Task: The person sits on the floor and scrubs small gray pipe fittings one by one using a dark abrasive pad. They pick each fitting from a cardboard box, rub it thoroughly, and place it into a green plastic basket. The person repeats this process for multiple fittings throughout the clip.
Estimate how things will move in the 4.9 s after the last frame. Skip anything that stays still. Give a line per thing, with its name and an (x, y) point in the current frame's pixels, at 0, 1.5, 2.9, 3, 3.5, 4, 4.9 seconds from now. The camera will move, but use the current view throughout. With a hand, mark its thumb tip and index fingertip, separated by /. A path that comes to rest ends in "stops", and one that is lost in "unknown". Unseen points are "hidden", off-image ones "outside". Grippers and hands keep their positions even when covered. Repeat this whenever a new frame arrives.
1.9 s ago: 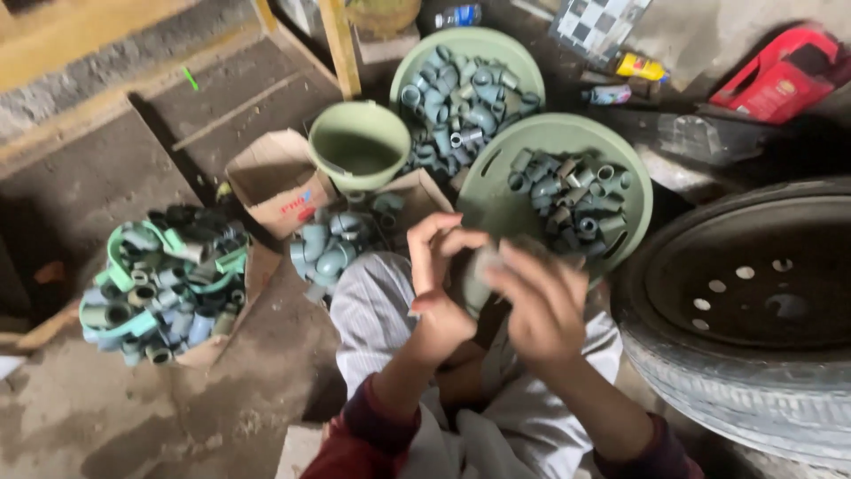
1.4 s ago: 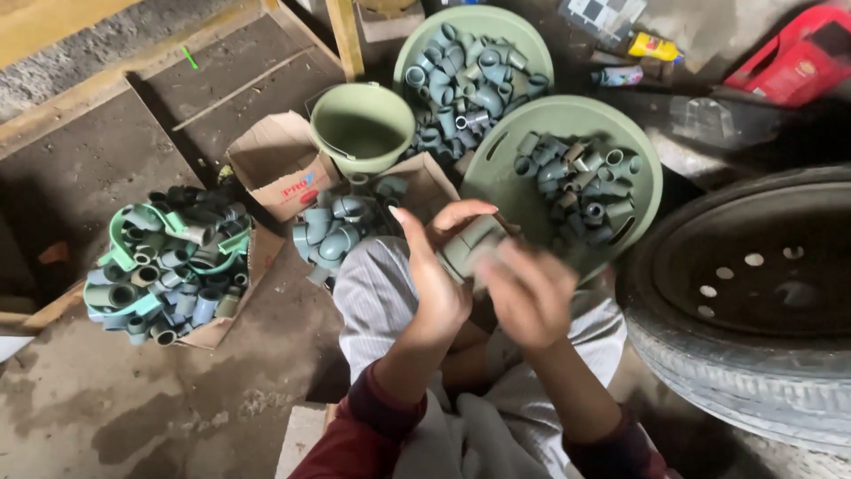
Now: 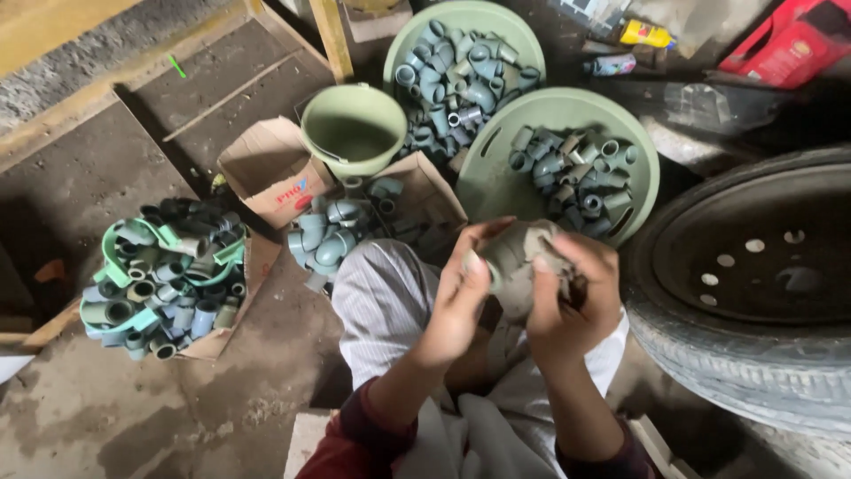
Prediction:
gray-green pipe coupling: (503, 255) (521, 273) (523, 278) (514, 264) (495, 259) (489, 256) (504, 264)
gray-brown scrubbing cloth: (543, 261) (542, 314) (558, 271) (526, 301) (505, 292) (508, 287) (531, 290)
left hand: (477, 255)/(505, 215) (517, 309)/(525, 233) (526, 305)/(520, 233) (502, 287)/(514, 219) (461, 269)/(515, 234) (447, 269)/(514, 243) (511, 291)/(501, 239)
right hand: (541, 249)/(558, 236) (539, 318)/(538, 320) (554, 282)/(555, 270) (531, 309)/(532, 299) (503, 301)/(500, 295) (512, 286)/(511, 285) (526, 277)/(520, 288)

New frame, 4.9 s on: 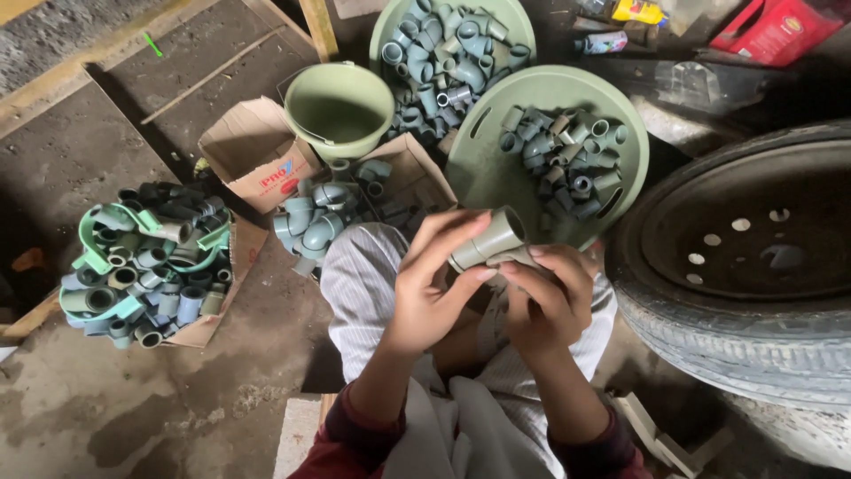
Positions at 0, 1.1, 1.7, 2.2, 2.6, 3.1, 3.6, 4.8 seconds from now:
gray-green pipe coupling: (487, 239) (483, 266) (455, 243) (464, 253) (462, 248) (469, 255) stops
gray-brown scrubbing cloth: (516, 266) (516, 252) (486, 292) (555, 292) (520, 269) (521, 279) (507, 297) (539, 264)
left hand: (494, 267)/(482, 214) (472, 280)/(457, 235) (451, 256)/(428, 228) (442, 262)/(447, 218) (446, 264)/(433, 212) (453, 270)/(448, 224) (456, 276)/(449, 228) (462, 264)/(445, 207)
right hand: (510, 254)/(504, 265) (503, 235)/(494, 237) (477, 264)/(476, 244) (518, 290)/(553, 260) (517, 283)/(547, 255) (504, 276)/(522, 277) (498, 279)/(512, 265) (487, 276)/(535, 281)

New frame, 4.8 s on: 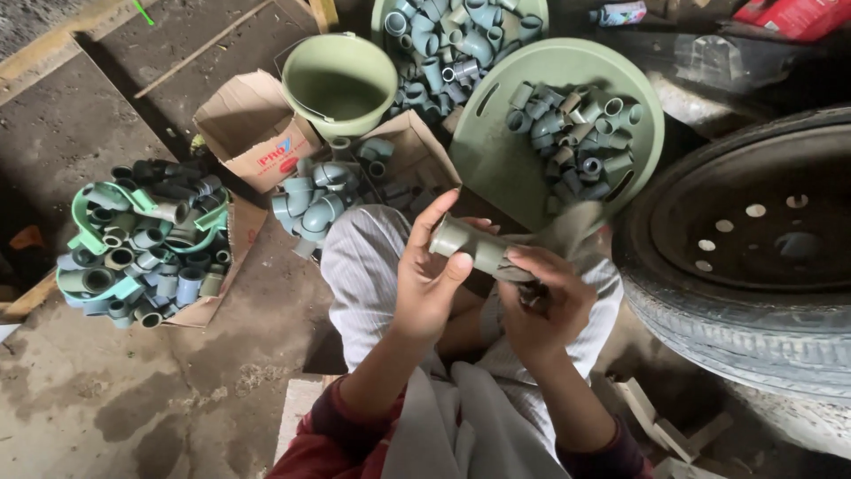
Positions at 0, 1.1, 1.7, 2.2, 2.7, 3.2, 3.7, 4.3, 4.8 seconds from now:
gray-green pipe coupling: (472, 247) (476, 257) (495, 263) (507, 280) (497, 271) (482, 260) (482, 252) (481, 234) (444, 226)
gray-brown scrubbing cloth: (548, 255) (506, 309) (521, 306) (600, 266) (543, 277) (518, 272) (513, 256) (498, 268) (586, 225)
left hand: (467, 255)/(450, 194) (483, 269)/(488, 230) (508, 292)/(515, 229) (501, 283)/(507, 234) (492, 283)/(517, 244) (454, 214)/(485, 235) (445, 204)/(498, 223) (468, 194)/(469, 214) (408, 168)/(453, 206)
right hand: (493, 267)/(544, 274) (501, 288)/(512, 230) (521, 282)/(530, 245) (630, 254)/(634, 236) (557, 291)/(550, 268) (508, 273)/(508, 249) (512, 272)/(512, 246) (497, 243)/(499, 221) (592, 225)/(607, 205)

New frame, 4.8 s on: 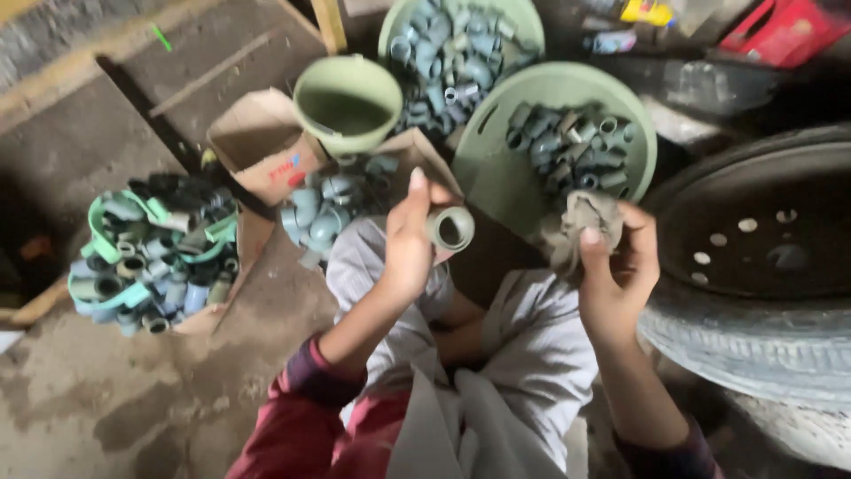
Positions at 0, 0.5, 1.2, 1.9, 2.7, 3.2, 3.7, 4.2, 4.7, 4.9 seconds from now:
gray-green pipe coupling: (451, 230) (467, 240) (436, 226) (460, 259) (404, 206) (407, 224) (431, 210) (413, 193) hidden hidden
gray-brown scrubbing cloth: (585, 229) (494, 249) (533, 283) (496, 256) (467, 249) (425, 239) (499, 256) (543, 224) (543, 224) (577, 248)
small gray-green pipe fitting: hidden hidden hidden hidden hidden hidden hidden (536, 222) (520, 189) (510, 165)
left hand: (418, 176)/(460, 211) (427, 190)/(473, 215) (374, 183)/(436, 197) (418, 205)/(462, 232) (395, 197)/(387, 190) (392, 214)/(396, 208) (436, 201)/(426, 196) (540, 226)/(539, 217) (536, 174)/(525, 182) (513, 161)/(493, 176)
right hand: (590, 228)/(604, 209) (506, 249)/(504, 231) (561, 280)/(554, 280) (481, 266)/(473, 262) (468, 229)/(469, 226) (423, 225)/(417, 199) (493, 217)/(490, 216) (542, 230)/(546, 216) (538, 201)/(538, 176) (570, 212)/(563, 200)

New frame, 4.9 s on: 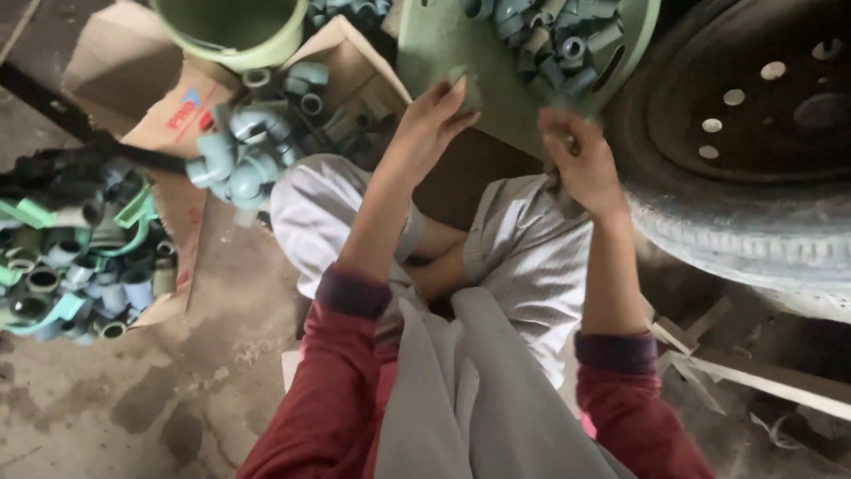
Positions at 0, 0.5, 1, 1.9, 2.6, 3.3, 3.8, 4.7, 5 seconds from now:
gray-brown scrubbing cloth: (564, 180) (598, 219) (578, 215) (587, 268) (521, 354) (490, 309) (418, 308) (434, 308) (437, 271)
small gray-green pipe fitting: (461, 90) (394, 227) (457, 239) (437, 249) (453, 305) (437, 293) (384, 306) (368, 304) (383, 304)
left hand: (465, 86)/(444, 108) (383, 226)/(393, 204) (446, 239)/(459, 223) (452, 254)/(437, 240) (446, 314)/(453, 274) (419, 301)/(421, 254) (298, 301)/(419, 276) (279, 312)/(339, 276) (298, 296)/(351, 255)
right hand: (551, 134)/(542, 117) (600, 237)/(599, 226) (575, 253)/(562, 237) (574, 267)/(588, 240) (567, 319)/(552, 281) (481, 325)/(467, 338) (392, 343)/(389, 351) (407, 308)/(410, 297) (424, 272)/(441, 255)

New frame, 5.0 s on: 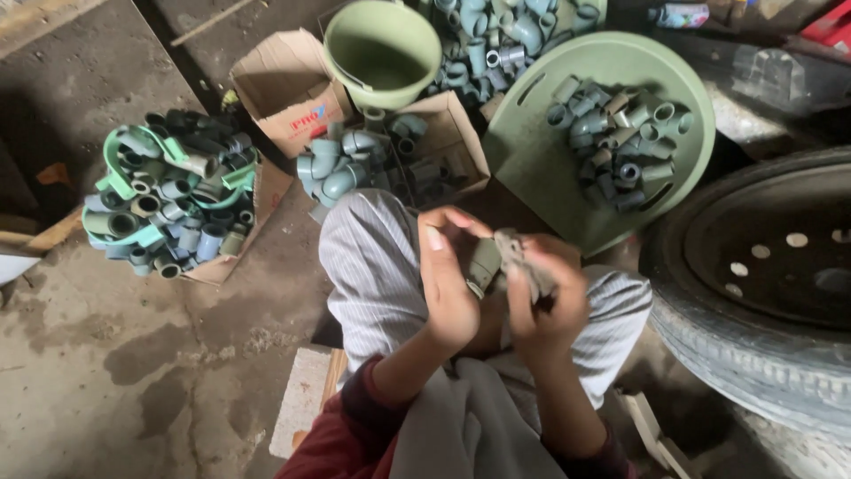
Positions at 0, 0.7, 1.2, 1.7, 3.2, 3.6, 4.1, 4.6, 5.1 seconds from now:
gray-brown scrubbing cloth: (521, 263) hidden hidden hidden (520, 293) (541, 291) (526, 256) (539, 248) (548, 254)
small gray-green pipe fitting: (483, 266) hidden hidden hidden (539, 271) (520, 267) (506, 240) (490, 211) (529, 244)
shallow cardboard box of pipe fittings: (395, 156) (390, 170) (398, 172) (412, 183) (410, 175) stops
left hand: (426, 236)/(468, 224) (324, 238)/(323, 233) (350, 238)/(346, 234) (366, 269)/(359, 263) (369, 201)/(376, 185) (505, 276)/(512, 246) (500, 239)/(512, 219) (468, 196)/(500, 184) (513, 220)/(540, 226)
right hand: (510, 262)/(530, 251) (448, 201)/(445, 186) (443, 212)/(440, 205) (480, 224)/(480, 222) (533, 271)/(552, 248) (529, 306)/(553, 263) (512, 264)/(560, 217) (559, 244)/(561, 240) (563, 249)/(554, 238)

